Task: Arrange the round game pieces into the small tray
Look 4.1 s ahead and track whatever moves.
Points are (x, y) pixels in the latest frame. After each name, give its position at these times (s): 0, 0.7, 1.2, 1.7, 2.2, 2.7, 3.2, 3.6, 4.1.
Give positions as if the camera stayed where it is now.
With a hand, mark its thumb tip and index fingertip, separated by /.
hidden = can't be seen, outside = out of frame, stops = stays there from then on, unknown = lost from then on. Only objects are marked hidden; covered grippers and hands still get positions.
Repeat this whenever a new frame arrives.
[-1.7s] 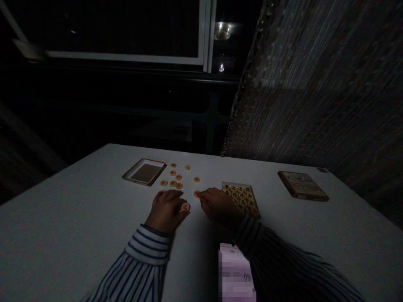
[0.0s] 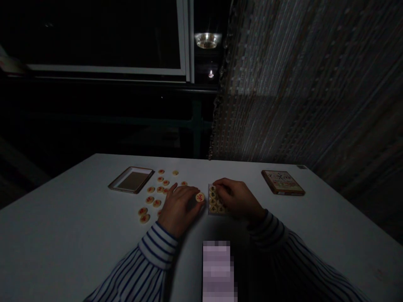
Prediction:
round cream game piece with red character: (200, 197) (210, 192) (213, 197) stops
left hand: (201, 202)/(201, 193) (212, 196)/(212, 187) (214, 201)/(215, 192) (216, 203)/(216, 195) (212, 199)/(214, 194) (214, 199)/(216, 198) (214, 198)/(216, 198) (213, 196)/(213, 196) (214, 195)/(213, 196)
right hand: (218, 187)/(212, 186) (224, 185)/(218, 185) (221, 194)/(218, 194) (217, 199)/(216, 197) (220, 198)/(217, 196) (219, 199)/(214, 198) (219, 198)/(215, 198) (220, 196)/(215, 194) (220, 199)/(215, 191)

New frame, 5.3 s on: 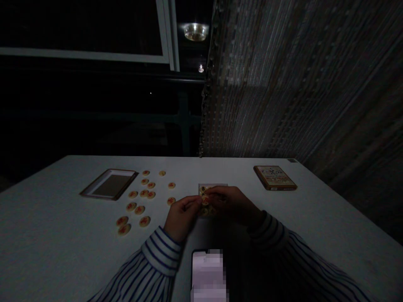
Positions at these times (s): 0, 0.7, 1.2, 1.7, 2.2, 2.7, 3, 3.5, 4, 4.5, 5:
round cream game piece with red character: (205, 200) (206, 201) (205, 200) (209, 196) (218, 197) (223, 207) hidden hidden hidden hidden (228, 210)
left hand: (205, 200)/(206, 200) (205, 200)/(206, 201) (204, 200)/(205, 199) (199, 196)/(199, 195) (198, 199)/(197, 198) stops
right hand: (207, 200)/(203, 198) (208, 197)/(203, 196) (206, 206)/(203, 197) (210, 200)/(207, 193) (221, 202)/(219, 197) (222, 208)/(225, 208) (221, 210)/(226, 210) (222, 211)/(223, 210) (222, 211)/(224, 212) (232, 213)/(229, 207) (228, 196)/(224, 190)

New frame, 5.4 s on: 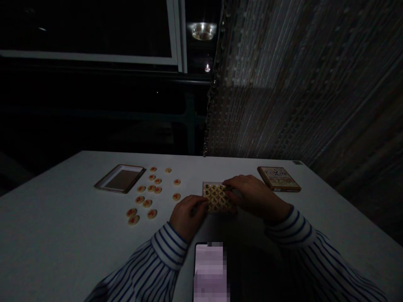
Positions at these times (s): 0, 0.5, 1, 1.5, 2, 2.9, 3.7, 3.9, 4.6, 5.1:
round cream game piece with red character: (176, 197) (177, 196) (177, 196) (177, 197) (184, 192) (207, 188) (209, 195) stops
left hand: (205, 204)/(207, 201) (180, 184)/(179, 180) (177, 197)/(177, 188) (177, 196)/(177, 191) (184, 194)/(183, 185) (209, 193)/(208, 181) (210, 199)/(210, 188) (210, 200)/(209, 188) (210, 195)/(208, 190) (209, 194)/(207, 190)
right hand: (228, 192)/(223, 186) (218, 184)/(213, 178) (191, 187)/(188, 184) (192, 188)/(189, 184) (202, 184)/(198, 179) (220, 184)/(214, 182) (214, 192)/(209, 192) stops

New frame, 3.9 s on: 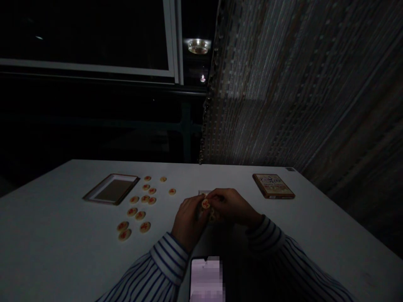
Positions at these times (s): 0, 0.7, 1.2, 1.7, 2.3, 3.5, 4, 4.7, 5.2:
round cream game piece with red character: (206, 204) (205, 202) (205, 202) (205, 202) (205, 204) (204, 203) (207, 201) (214, 213) (215, 214)
left hand: (207, 210)/(205, 197) (206, 205)/(205, 199) (205, 204)/(203, 200) (204, 205)/(204, 200) (204, 204)/(205, 199) (202, 203)/(203, 199) (196, 200)/(196, 198) stops
right hand: (210, 201)/(205, 201) (211, 199)/(206, 199) (209, 201)/(205, 200) (210, 201)/(206, 200) (209, 203)/(205, 202) (206, 206)/(201, 200) (209, 205)/(206, 199) (214, 215)/(214, 213) (214, 218)/(215, 216)

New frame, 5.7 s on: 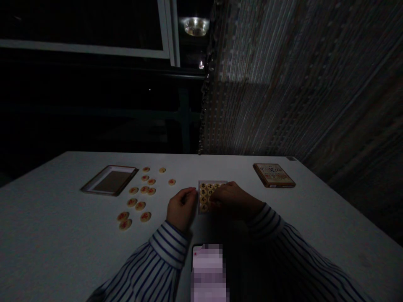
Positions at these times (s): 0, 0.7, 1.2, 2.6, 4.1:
left hand: (197, 192)/(196, 191) (198, 192)/(197, 191) (198, 192)/(197, 191) (196, 193)/(196, 193) (137, 212)/(139, 207)
right hand: (214, 205)/(215, 205) (215, 208)/(214, 207) (213, 207)/(213, 205) (223, 195)/(224, 200) (158, 196)/(154, 194)

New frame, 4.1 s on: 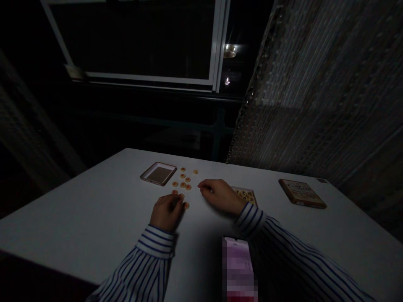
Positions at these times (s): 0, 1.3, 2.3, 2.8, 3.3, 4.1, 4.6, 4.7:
round cream game piece with red character: (186, 206) (186, 206) (190, 201) (205, 197) (220, 191) (229, 190) stops
left hand: (183, 200)/(182, 197) (187, 208)/(186, 203) (192, 205)/(189, 198) (206, 201)/(204, 193) (221, 195)/(220, 187) (230, 194)/(229, 186) stops
right hand: (203, 189)/(197, 188) (197, 202)/(192, 200) (204, 192)/(198, 190) (224, 188)/(217, 184) (234, 188)/(228, 186) (240, 186)/(234, 184) (236, 191)/(231, 188) (236, 191)/(231, 189)

